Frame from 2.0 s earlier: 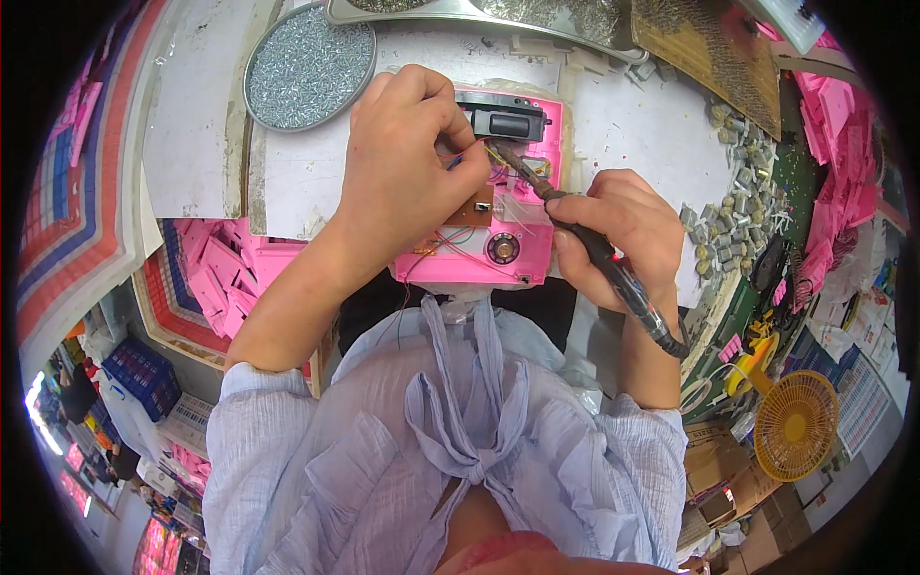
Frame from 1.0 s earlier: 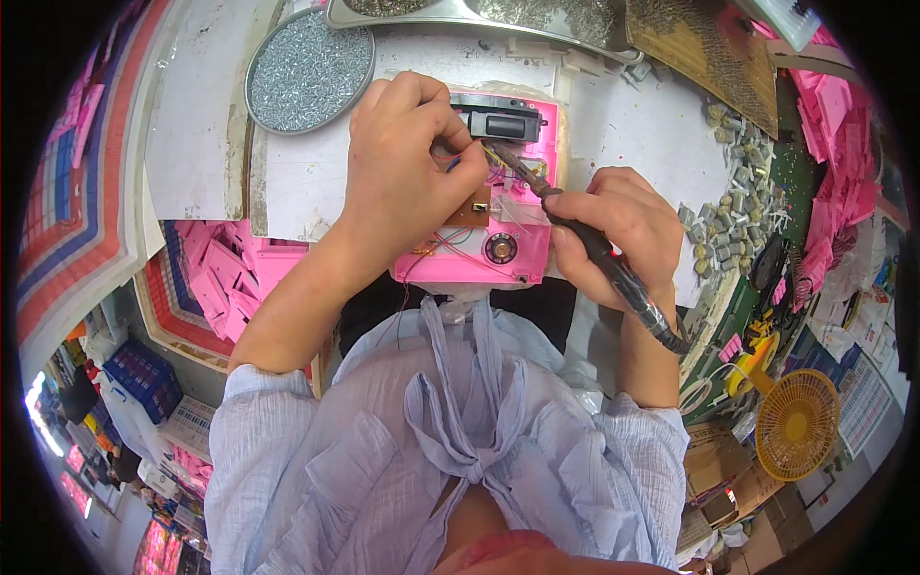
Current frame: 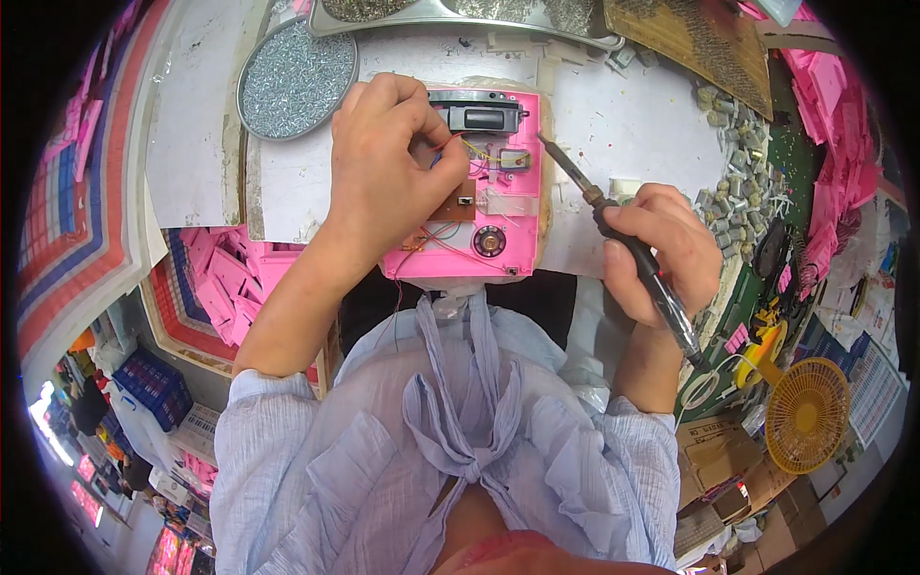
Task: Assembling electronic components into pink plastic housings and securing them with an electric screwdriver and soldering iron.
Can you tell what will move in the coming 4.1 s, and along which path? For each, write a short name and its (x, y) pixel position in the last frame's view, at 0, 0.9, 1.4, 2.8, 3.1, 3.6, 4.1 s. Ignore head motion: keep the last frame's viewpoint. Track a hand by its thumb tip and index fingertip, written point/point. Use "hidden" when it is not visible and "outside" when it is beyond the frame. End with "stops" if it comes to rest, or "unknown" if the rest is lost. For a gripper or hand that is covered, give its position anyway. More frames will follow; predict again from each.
black soldering iron: (630, 244) (614, 238) (581, 227) stops
right hand: (604, 234)/(615, 209) (582, 225)/(590, 199) (548, 210)/(544, 190) (543, 208)/(541, 190) stops

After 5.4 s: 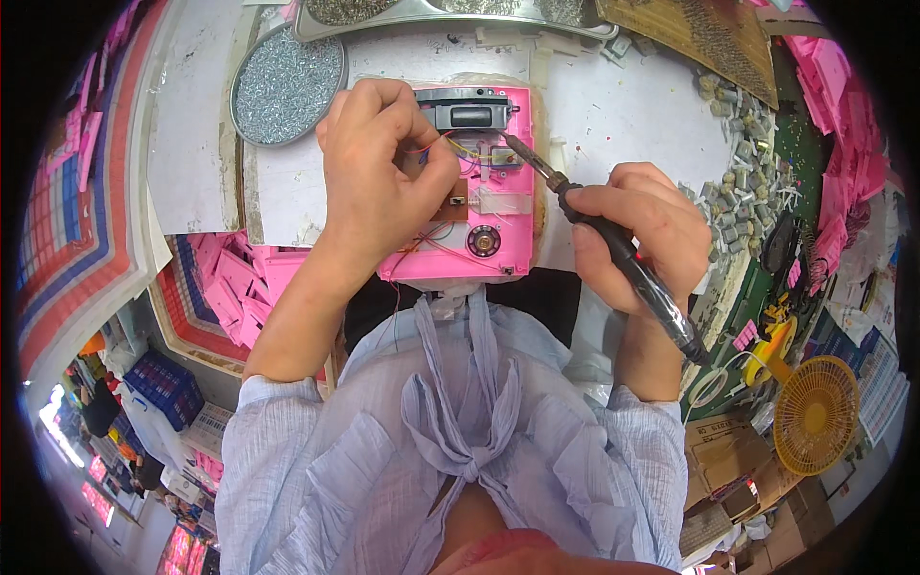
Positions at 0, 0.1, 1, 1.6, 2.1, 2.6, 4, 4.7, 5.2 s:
black soldering iron: (611, 239) (612, 239) (639, 240) (633, 239) (635, 243) (635, 243) (612, 281) (621, 276) (613, 270)
left hand: (434, 149)/(423, 143) (434, 149)/(424, 142) (451, 201)/(451, 164) (425, 155)/(415, 148) (432, 150)/(439, 140) (416, 146)/(419, 136) (464, 226)/(470, 210) stops
right hand: (570, 219)/(580, 195) (573, 219)/(581, 194) (613, 222)/(623, 195) (603, 216)/(613, 193) (599, 222)/(610, 196) (600, 225)/(618, 199) (577, 270)/(572, 253) (584, 264)/(582, 249) (569, 257)/(565, 241)

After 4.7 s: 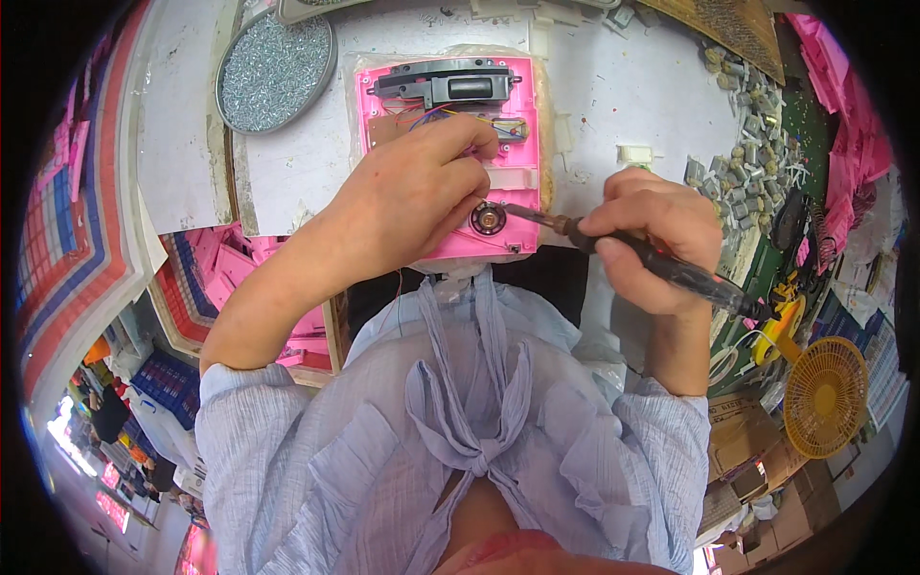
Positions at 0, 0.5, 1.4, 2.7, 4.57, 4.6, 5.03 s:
black soldering iron: (635, 253) (627, 247) (645, 239) (716, 273) hidden hidden hidden
left hand: (465, 201)/(475, 185) (466, 200)/(474, 186) (465, 203)/(476, 189) (464, 212)/(471, 194) (485, 175)/(500, 128) stops
right hand: (596, 241)/(594, 224) (580, 234)/(575, 216) (612, 218)/(604, 204) (720, 254)/(709, 237) (530, 131)/(550, 139) (531, 131)/(550, 138) (525, 129)/(550, 131)

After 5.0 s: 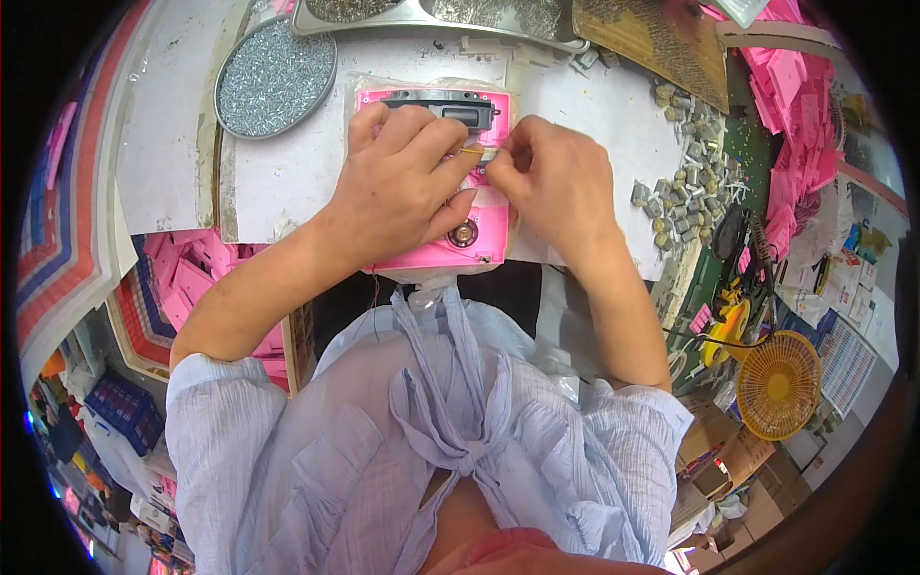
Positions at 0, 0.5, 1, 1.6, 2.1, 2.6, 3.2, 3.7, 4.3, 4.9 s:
pink plastic back cover: hidden hidden hidden hidden hidden (662, 87) (470, 154) (435, 173) (434, 172) (441, 180)
left hand: (462, 192)/(474, 156) (466, 194)/(477, 157) (456, 171)/(469, 151) (497, 144)/(504, 129) (430, 156)/(441, 116) (559, 144)/(569, 83) (415, 196)/(379, 88) (383, 215)/(367, 139) (314, 162)/(310, 130) (274, 90)/(271, 88)
right hand: (497, 156)/(517, 158) (515, 159)/(519, 159) (504, 181)/(510, 165) (760, 110)/(766, 107) (809, 95)/(814, 107) (681, 191)/(711, 164) (516, 232)/(553, 167) (488, 231)/(495, 161) (492, 213)/(493, 176) (294, 61)/(302, 54)

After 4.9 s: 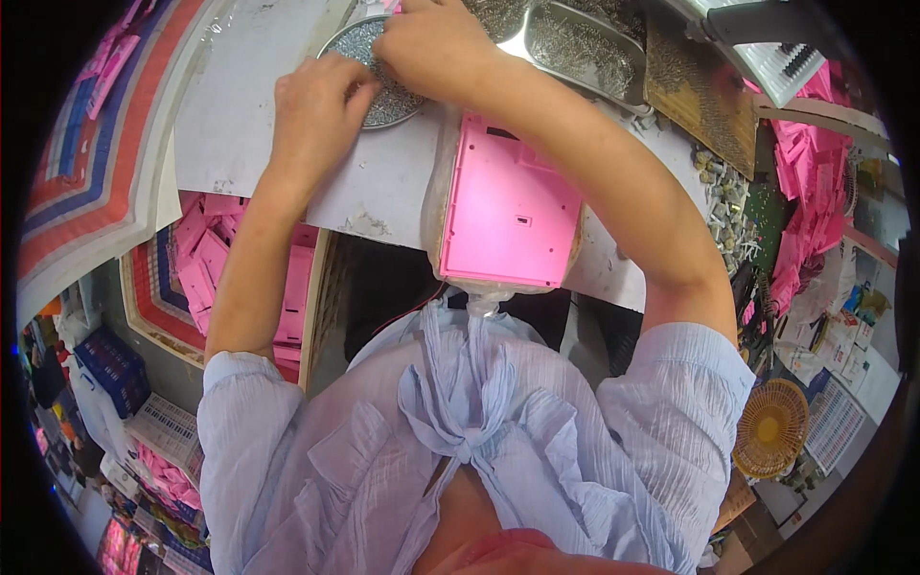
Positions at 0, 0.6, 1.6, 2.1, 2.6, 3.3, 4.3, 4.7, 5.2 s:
pink plastic back cover: (510, 206) (510, 206) (510, 206) (510, 206) (514, 192) (532, 199) stops
grey electric screwdriver: (758, 22) (758, 22) (758, 22) hidden hidden hidden (770, 344) (765, 347) (745, 353)
left hand: (371, 84)/(366, 82) (472, 144)/(452, 138) (371, 78)/(352, 83) (495, 202)/(492, 191) (536, 259)/(544, 242) (356, 78)/(345, 76) (535, 271)/(548, 266) (528, 267)/(545, 264) (506, 239)/(522, 231)
right hand: (393, 62)/(400, 57) (582, 132)/(587, 126) (391, 66)/(401, 61) (400, 45)/(402, 40) (572, 196)/(575, 188) (751, 111)/(743, 93) (770, 375)/(777, 322) (760, 401)/(763, 341) (704, 385)/(720, 324)

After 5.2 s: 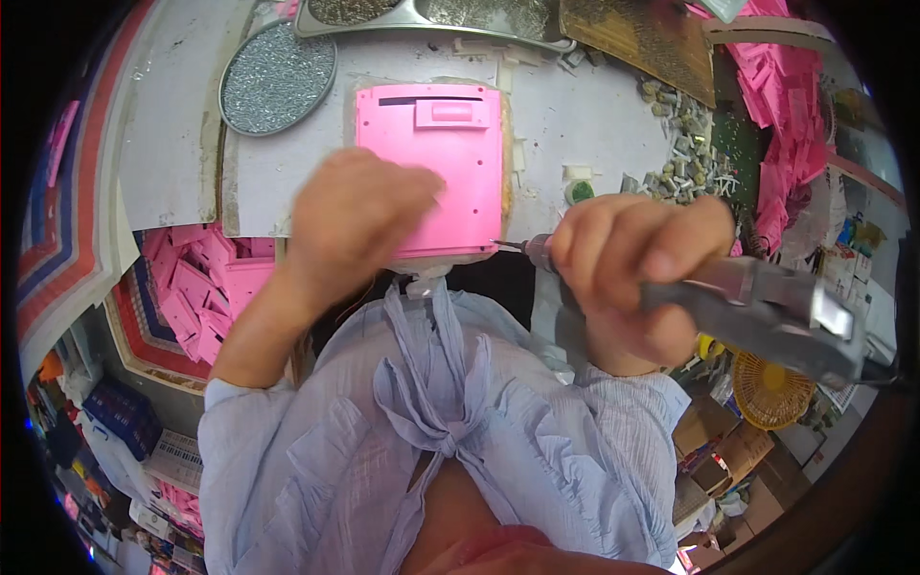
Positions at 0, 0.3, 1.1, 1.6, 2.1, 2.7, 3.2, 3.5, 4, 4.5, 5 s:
pink plastic back cover: (434, 165) (439, 165) (435, 160) (432, 156) (426, 148) (367, 165) stops
grey electric screwdriver: (712, 299) (650, 321) (681, 225) (690, 96) (712, 115) (581, 82) (532, 23) (570, 42) (568, 80) (538, 158) (485, 266)
left hand: (421, 209)/(432, 197) (433, 206)/(429, 195) (436, 212)/(436, 198) (439, 221)/(435, 204) (433, 214)/(435, 202) (379, 179)/(381, 159) (288, 83)/(279, 91) (314, 113)/(299, 116) (360, 158)/(356, 147) (310, 132)/(300, 107) (290, 77)/(277, 93)
right hand: (651, 348)/(662, 262) (538, 312)/(562, 279) (566, 214)/(587, 206) (537, 57)/(572, 56) (655, 112)/(619, 24) (365, 129)/(378, 37) (334, 43)/(354, 30) (335, 41)/(394, 35) (301, 124)/(341, 56) (308, 230)/(337, 162) (317, 253)/(333, 241)

